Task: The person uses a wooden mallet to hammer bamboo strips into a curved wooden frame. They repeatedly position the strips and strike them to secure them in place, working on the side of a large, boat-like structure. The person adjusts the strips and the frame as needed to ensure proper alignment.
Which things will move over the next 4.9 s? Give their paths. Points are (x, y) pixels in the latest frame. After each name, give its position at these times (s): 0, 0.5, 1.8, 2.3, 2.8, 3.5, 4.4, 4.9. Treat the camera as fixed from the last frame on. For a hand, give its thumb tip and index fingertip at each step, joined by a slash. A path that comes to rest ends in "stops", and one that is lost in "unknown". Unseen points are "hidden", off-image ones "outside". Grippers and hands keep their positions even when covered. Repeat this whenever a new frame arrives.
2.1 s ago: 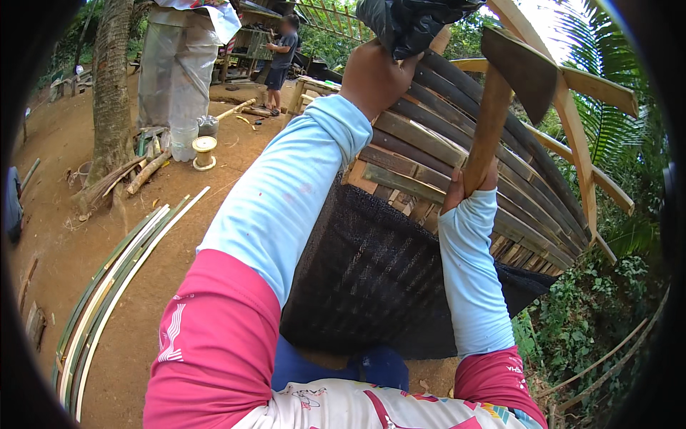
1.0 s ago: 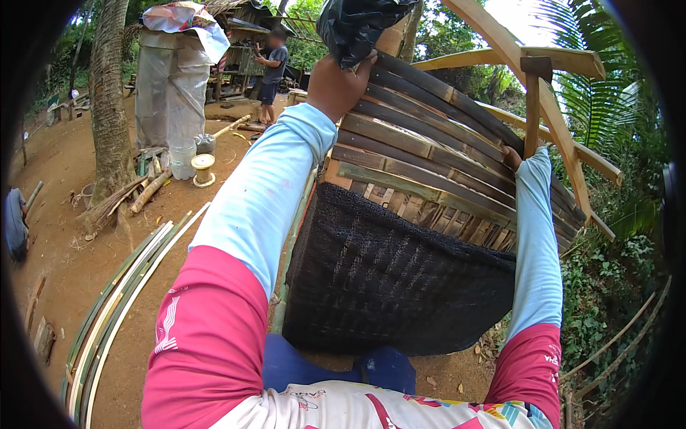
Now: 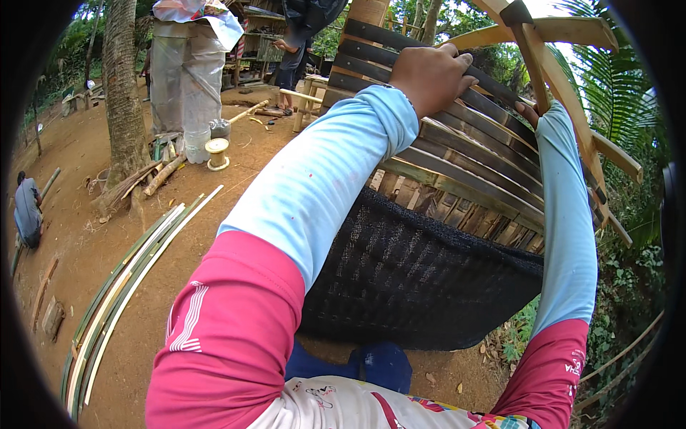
wooden-handled hatchet: (527, 51) (510, 54) (506, 58) (522, 45) (442, 28) (434, 26) stops
right hand: (520, 108)/(535, 101) (514, 102)/(537, 106) (520, 106)/(535, 106) (522, 97)/(533, 96) (491, 52)/(489, 39) (490, 50)/(483, 34) (486, 49)/(480, 31) (483, 46)/(475, 34)

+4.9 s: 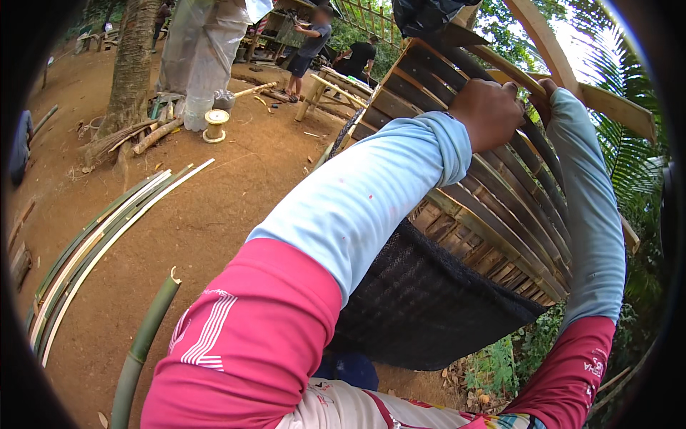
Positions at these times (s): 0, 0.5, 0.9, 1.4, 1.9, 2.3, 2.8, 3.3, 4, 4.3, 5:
wooden-handled hatchet: (495, 59) (558, 76) (500, 62) (504, 64) (546, 222) (471, 319) (531, 295) (584, 296) (551, 322) (561, 344) (587, 358)
dark bamboo strip: (525, 128) (532, 130) (532, 133) (528, 132) (490, 150) (493, 204) (457, 206) stops
left hand: (517, 123)/(512, 109) (522, 126)/(514, 113) (522, 133)/(514, 119) (519, 127)/(513, 113) (513, 122)/(522, 108) (505, 113)/(502, 98) (551, 236)/(515, 285) (618, 208)/(559, 272) (550, 323)/(527, 367) (547, 361)/(551, 377) (584, 362)/(580, 366)
right hand: (534, 94)/(530, 81) (553, 102)/(552, 88) (548, 90)/(544, 82) (542, 103)/(541, 95) (525, 254)/(524, 248) (458, 332)/(454, 333) (526, 315)/(513, 313) (586, 307)/(559, 303) (545, 372)/(540, 379) (560, 376)/(555, 383) (586, 363)/(582, 369)

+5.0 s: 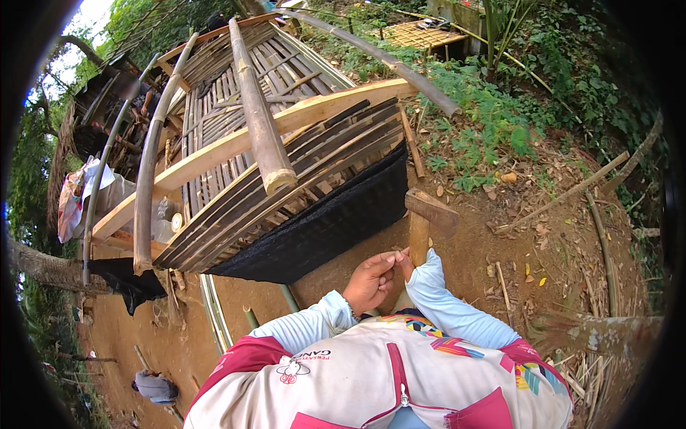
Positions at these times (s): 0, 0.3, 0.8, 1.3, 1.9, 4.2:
wooden-handled hatchet: (419, 234) (407, 179) (394, 91) (390, 83) (388, 84) (387, 90)
dark bamboo strip: (252, 177) (252, 177) (273, 177) (297, 163) (288, 178) (220, 117)
left hand: (390, 257)/(400, 253) (361, 245)/(364, 246) (297, 282)/(299, 284) (304, 234)/(307, 236) (279, 158)/(277, 154) (335, 113)/(327, 112)
right hand: (398, 255)/(401, 258) (382, 203)/(386, 208) (363, 99)/(376, 100) (360, 104)/(376, 107) (360, 109)/(372, 112) (381, 102)/(381, 88)

